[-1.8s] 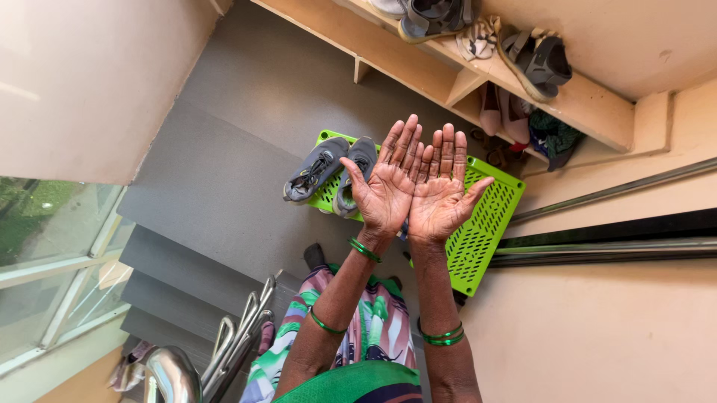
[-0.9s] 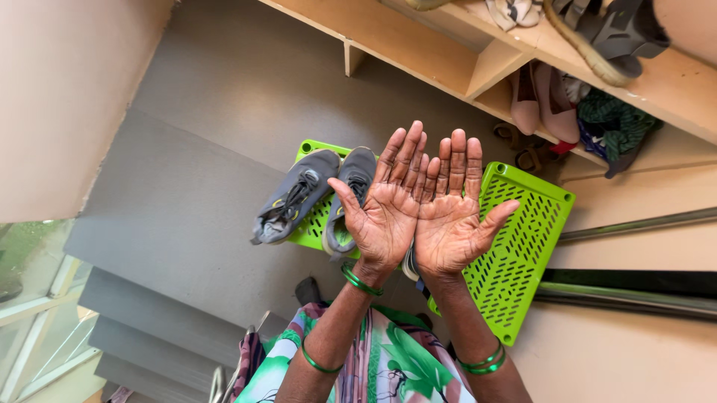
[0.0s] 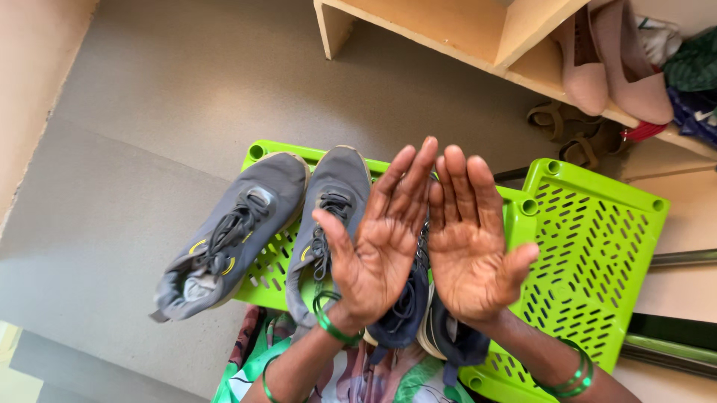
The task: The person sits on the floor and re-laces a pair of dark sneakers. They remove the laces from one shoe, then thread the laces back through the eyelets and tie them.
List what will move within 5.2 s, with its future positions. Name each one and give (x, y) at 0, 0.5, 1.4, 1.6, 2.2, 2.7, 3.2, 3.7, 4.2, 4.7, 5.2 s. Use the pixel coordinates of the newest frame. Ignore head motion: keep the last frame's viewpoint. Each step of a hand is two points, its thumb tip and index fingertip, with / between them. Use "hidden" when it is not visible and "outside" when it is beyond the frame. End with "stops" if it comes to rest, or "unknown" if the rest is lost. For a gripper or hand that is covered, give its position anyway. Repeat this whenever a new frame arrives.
grey sneaker with yellow accents: (232, 237) (232, 237) (232, 237) (232, 237) (232, 237) (232, 237) (232, 237) (232, 237) (232, 237) (252, 199) (262, 202)
left hand: (310, 214)/(408, 150) (275, 262)/(365, 209) outside/(403, 333) outside (231, 221)/(196, 223) (270, 214)/(212, 209) (392, 277)/(387, 261) (477, 299)/(461, 269) (273, 263)/(257, 251) (249, 215)/(222, 200) (269, 239)/(228, 229)
right hand: (540, 252)/(480, 163) (518, 174)/(519, 157) (506, 168)/(509, 139) (514, 185)/(525, 157) (469, 251)/(488, 233) (482, 250)/(485, 234) (516, 269)/(543, 261) (536, 304)/(577, 312) (512, 226)/(537, 217) (515, 231)/(548, 226) (504, 255)/(541, 251)

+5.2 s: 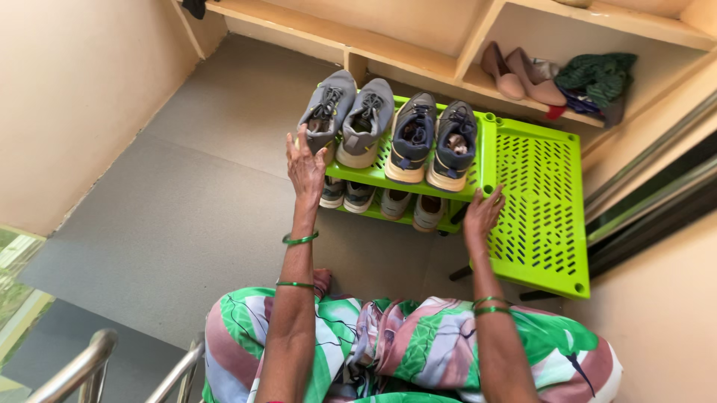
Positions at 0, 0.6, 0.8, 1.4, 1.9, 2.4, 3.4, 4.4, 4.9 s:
grey sneaker with yellow accents: (326, 111) (330, 93) stops
dark navy sneaker with cream sole: (453, 146) (453, 146) (453, 146) (453, 146) (444, 118) (450, 118) (459, 159) (461, 115) (452, 134)
left hand: (322, 150)/(302, 127) (354, 173)/(332, 153) (372, 177)/(352, 157) (414, 159)/(406, 147) (419, 164)/(427, 137) (418, 160)/(427, 131) (375, 182)/(373, 164) (383, 147)/(383, 138) (409, 155)/(401, 151)
right hand: (482, 186)/(507, 183) (350, 336)/(351, 329) (348, 348)/(349, 342) (395, 230)/(390, 227) (436, 165)/(441, 139) (445, 164)/(452, 146) (443, 199)/(458, 183) (443, 158)/(461, 136) (436, 186)/(451, 170)

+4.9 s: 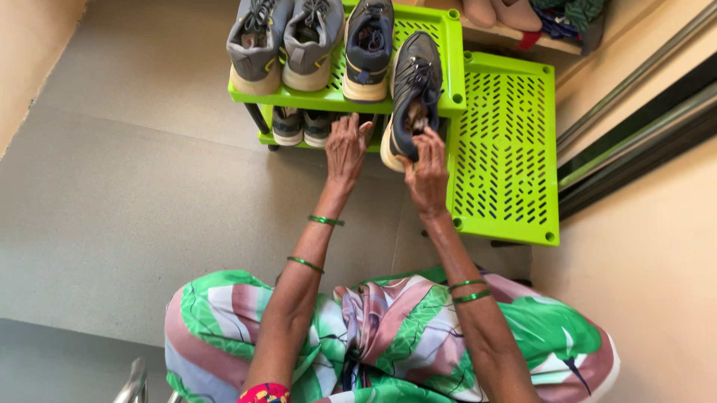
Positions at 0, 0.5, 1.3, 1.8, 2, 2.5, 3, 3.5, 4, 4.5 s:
dark navy sneaker with cream sole: (412, 98) (399, 189) (415, 199) (410, 203) (412, 203) (412, 229) stops
left hand: (367, 124)/(357, 119) (382, 188)/(380, 200) (416, 228)/(398, 216) (418, 243)/(405, 226) (413, 225)/(401, 210) (317, 91)/(369, 73) (347, 64)/(342, 80) (307, 37)/(342, 44) (330, 14)/(368, 24) (342, 43)/(345, 63)
right hand: (400, 158)/(415, 140) (395, 246)/(401, 238) (411, 229)/(413, 223) (401, 233)/(406, 223) (395, 227)/(400, 218) (383, 270)/(338, 242) (341, 267)/(297, 265) (384, 234)/(316, 219) (365, 280)/(295, 277) (326, 300)/(285, 287)

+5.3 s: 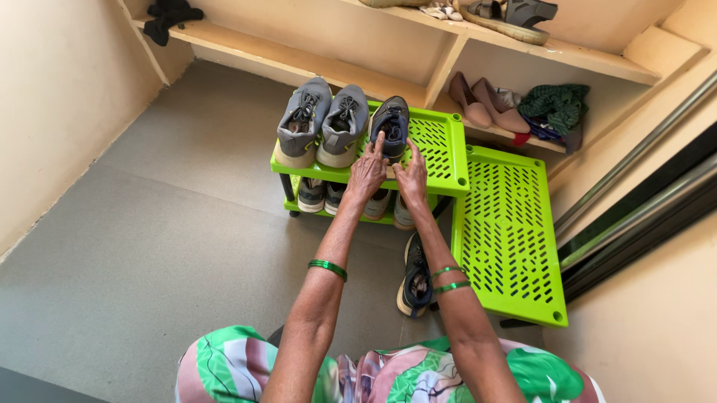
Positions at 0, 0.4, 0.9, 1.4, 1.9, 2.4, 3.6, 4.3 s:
dark navy sneaker with cream sole: (389, 128) (390, 131) (396, 138) (391, 188) (361, 240) (309, 252) (262, 225) (260, 229)
left hand: (386, 161)/(379, 131) (390, 159)/(384, 139) (402, 171)/(395, 157) (401, 240)/(391, 216) (377, 280)/(366, 267) (329, 270)/(323, 264) (271, 254)/(264, 248) (263, 261)/(259, 249)
right hand: (394, 166)/(409, 141) (394, 162)/(398, 146) (406, 175)/(407, 162) (404, 238)/(406, 228) (375, 290)/(378, 282) (326, 285)/(325, 264) (258, 263)/(259, 248) (406, 300)/(428, 286)

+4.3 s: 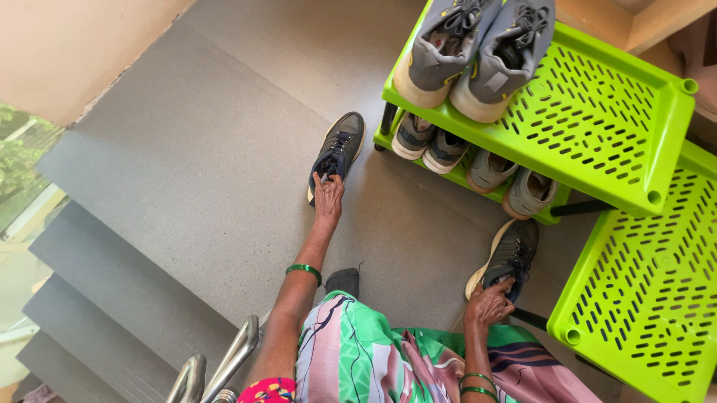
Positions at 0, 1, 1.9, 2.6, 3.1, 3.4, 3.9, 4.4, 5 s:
grey sneaker with yellow accents: (504, 58) (504, 58) (504, 58) (504, 58) (504, 58) (515, 56) (507, 53) (521, 69) (525, 118)
dark navy sneaker with cream sole: (336, 154) (297, 163) (294, 156) (291, 181) stops
dark navy sneaker with cream sole: (505, 263) (345, 177) (329, 168) (329, 185) stops
left hand: (331, 190)/(329, 175) (296, 197)/(295, 187) (291, 188)/(293, 178) (336, 147)/(339, 116) (480, 87)/(495, 57) (489, 106)/(493, 81) (484, 108)/(481, 86) (481, 112)/(493, 64) (494, 152)/(507, 109)
right hand: (479, 282)/(512, 278) (337, 205)/(341, 196) (311, 198)/(336, 171) (390, 191)/(398, 173) (497, 111)/(527, 76) (496, 105)/(508, 71) (500, 100)/(506, 70) (519, 113)/(527, 95) (531, 170)/(536, 151)

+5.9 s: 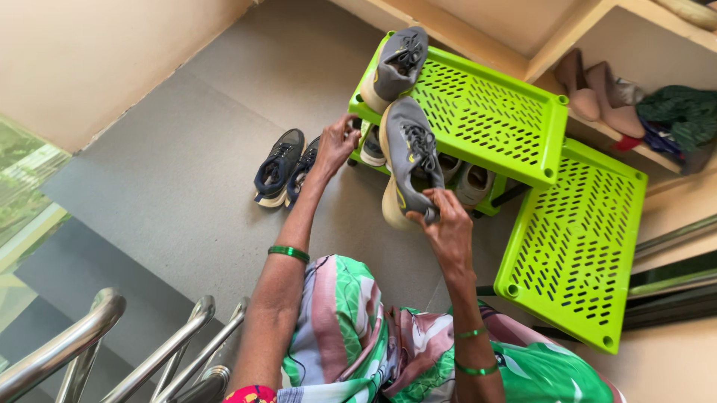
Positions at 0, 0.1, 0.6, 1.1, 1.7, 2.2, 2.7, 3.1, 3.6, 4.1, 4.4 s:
grey sneaker with yellow accents: (410, 160) (392, 177) (349, 215) (323, 186) (320, 158) stops
dark navy sneaker with cream sole: (279, 167) (279, 167) (275, 164) (245, 179) (255, 156) stops
dark navy sneaker with cream sole: (303, 171) (303, 171) (307, 172) (284, 173) (288, 168) stops
left hand: (358, 131)/(357, 114) (345, 152)/(346, 140) (295, 192)/(281, 176) (266, 198)/(262, 200) (272, 183)/(267, 169) (361, 153)/(375, 164) (542, 236)/(559, 241) (567, 276)/(566, 265) (559, 255)/(551, 240) (410, 103)/(403, 95) (330, 133)/(317, 127)
right hand: (407, 215)/(425, 194) (394, 232)/(410, 212) (348, 243)/(356, 228) (336, 220)/(331, 209) (323, 194)/(323, 181) (372, 118)/(375, 106) outside (654, 13)/outside (548, 29)/(546, 20) (397, 92)/(411, 65) (379, 97)/(399, 77)

